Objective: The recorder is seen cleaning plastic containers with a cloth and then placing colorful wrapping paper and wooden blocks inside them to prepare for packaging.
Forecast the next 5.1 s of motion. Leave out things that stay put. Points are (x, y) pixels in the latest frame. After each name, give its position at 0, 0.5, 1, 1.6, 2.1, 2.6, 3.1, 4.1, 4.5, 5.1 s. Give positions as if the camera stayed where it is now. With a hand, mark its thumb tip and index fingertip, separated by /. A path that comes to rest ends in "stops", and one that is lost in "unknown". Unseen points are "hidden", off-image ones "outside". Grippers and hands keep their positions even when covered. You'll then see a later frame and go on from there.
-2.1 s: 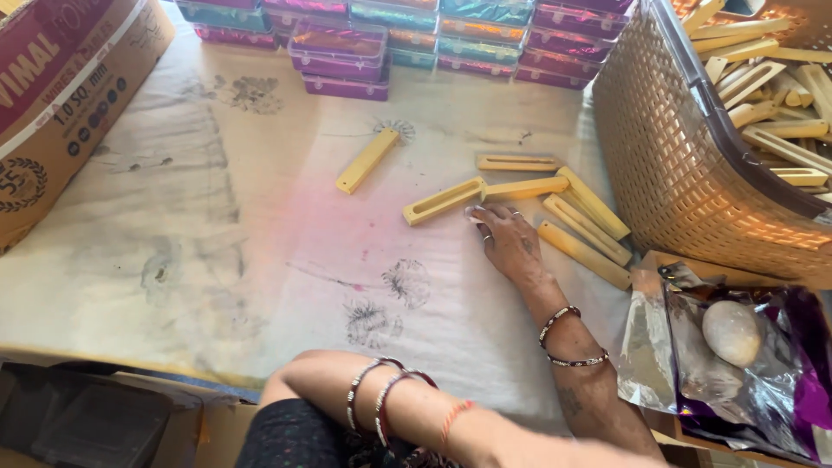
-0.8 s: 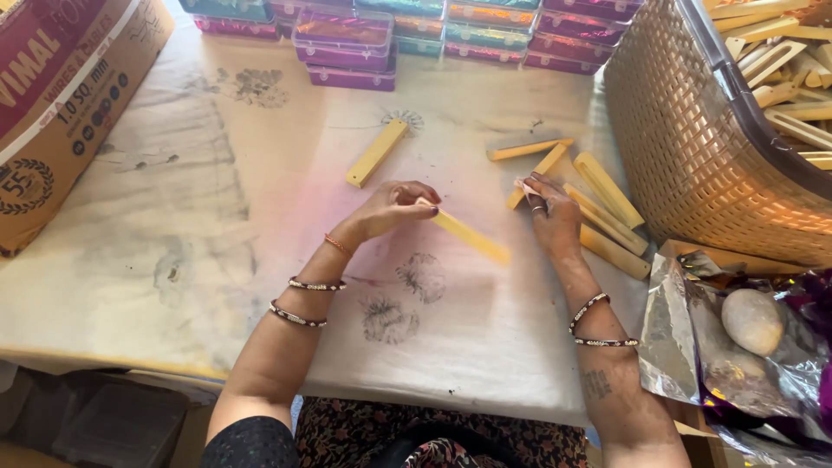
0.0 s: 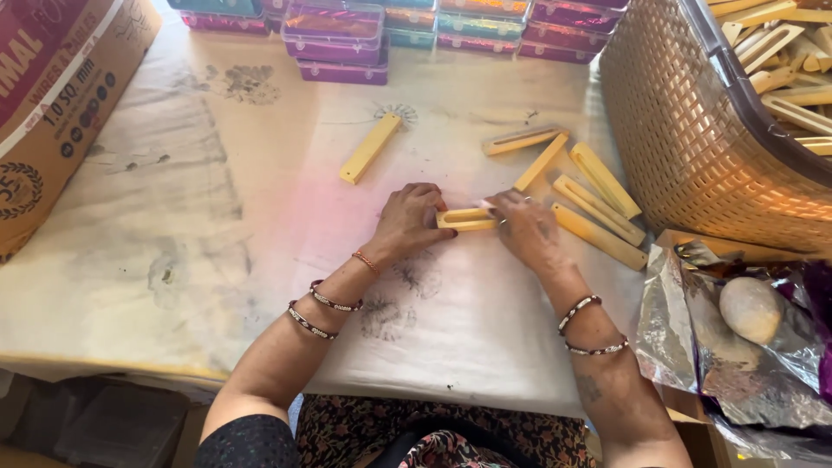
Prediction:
yellow slotted wooden block: (478, 218) (488, 226) (475, 208) (474, 215) (479, 210) (485, 211) (480, 212) (390, 127) (380, 143) (445, 189)
yellow wooden block: (370, 147) (370, 147) (370, 147) (370, 147) (370, 147) (370, 147) (370, 147) hidden hidden (450, 203)
small pale pink cloth: (486, 205) (524, 186) (459, 211) (461, 211) (454, 204) (503, 173) (515, 196) (496, 194) (495, 197) (496, 202)
left hand: (451, 235)/(440, 212) (458, 245)/(445, 225) (451, 234)/(437, 212) (444, 213)/(442, 209) (454, 241)/(439, 214) (452, 222)/(445, 215) (445, 208)/(441, 206) (383, 163)/(364, 142) (365, 173)/(351, 155) (418, 205)/(421, 180)
right hand: (495, 212)/(486, 198) (533, 191)/(530, 181) (475, 223)/(460, 201) (477, 226)/(462, 203) (473, 220)/(456, 198) (513, 203)/(500, 175) (526, 210)/(522, 192) (518, 213)/(505, 189) (521, 217)/(503, 189) (479, 218)/(490, 177)

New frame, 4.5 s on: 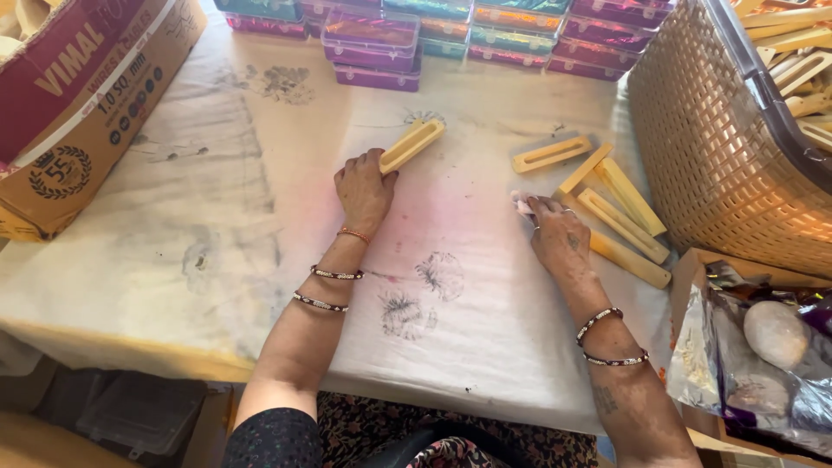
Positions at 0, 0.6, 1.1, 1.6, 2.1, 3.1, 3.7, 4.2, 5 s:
yellow slotted wooden block: (411, 146) (473, 194) (452, 176) (457, 178) (457, 178) (457, 178) (457, 178) (467, 180) (476, 194)
small pale pink cloth: (521, 204) (522, 210) (523, 215) (542, 209) (541, 207) (540, 207) (537, 206) (571, 191) (615, 209)
left hand: (395, 174)/(382, 155) (444, 207)/(448, 183) (431, 190)/(426, 167) (539, 315)/(563, 290) (563, 311)/(559, 309) outside (458, 208)/(454, 176) (455, 216)/(459, 184) (439, 211)/(447, 180)
right hand: (546, 226)/(530, 197) (504, 224)/(519, 184) (525, 217)/(530, 194) (560, 203)/(564, 197) (559, 204)/(562, 199) (558, 202)/(561, 197) (555, 205)/(559, 197) (569, 210)/(560, 191) (523, 225)/(523, 201)

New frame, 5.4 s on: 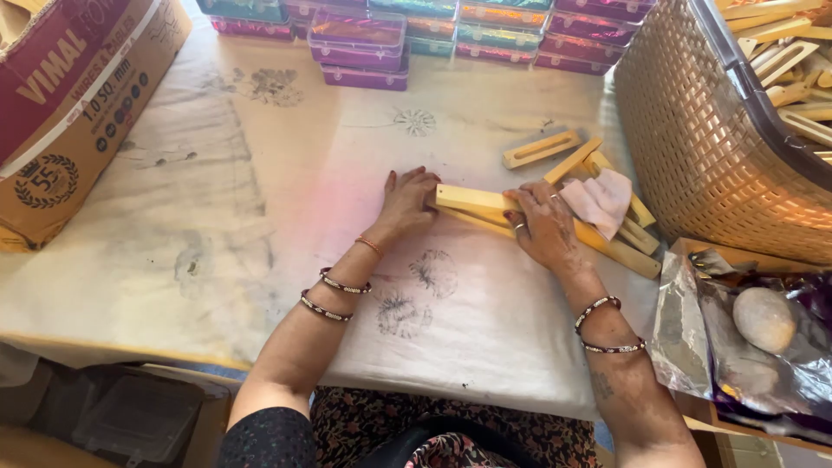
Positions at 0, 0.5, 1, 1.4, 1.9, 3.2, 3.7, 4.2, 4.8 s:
yellow slotted wooden block: (476, 221) (479, 221) (475, 217) (468, 178) (391, 144) (372, 154) stops
yellow wooden block: (477, 200) (478, 207) (475, 208) (468, 170) (386, 136) (363, 146) stops
small pale pink cloth: (598, 202) (598, 202) (598, 202) (598, 202) (577, 190) (462, 225) stops
left hand: (429, 211)/(440, 188) (453, 212)/(448, 190) (444, 216)/(457, 190) (439, 196)/(441, 168) (370, 170)/(358, 146) (460, 187)/(460, 162) (624, 246)/(637, 204) (605, 257)/(607, 214) (549, 185)/(535, 170)
right hand: (511, 214)/(511, 192) (499, 223)/(507, 205) (497, 228)/(498, 198) (516, 206)/(520, 179) (575, 194)/(587, 175) (464, 244)/(458, 215) (466, 246)/(461, 215) stops

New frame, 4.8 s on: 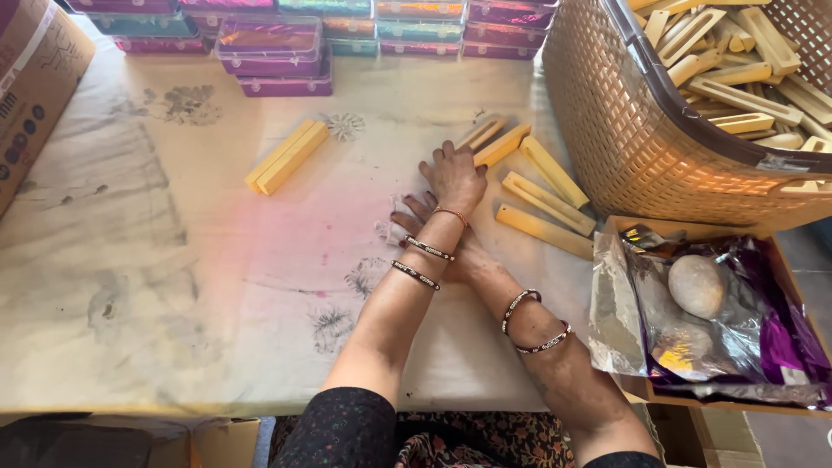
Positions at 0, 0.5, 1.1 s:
yellow wooden block: (501, 146) (480, 119) (492, 134)
yellow slotted wooden block: (476, 138) (459, 111) (486, 116)
left hand: (483, 171)/(468, 157) (470, 148)/(458, 129) (480, 152)/(478, 130)

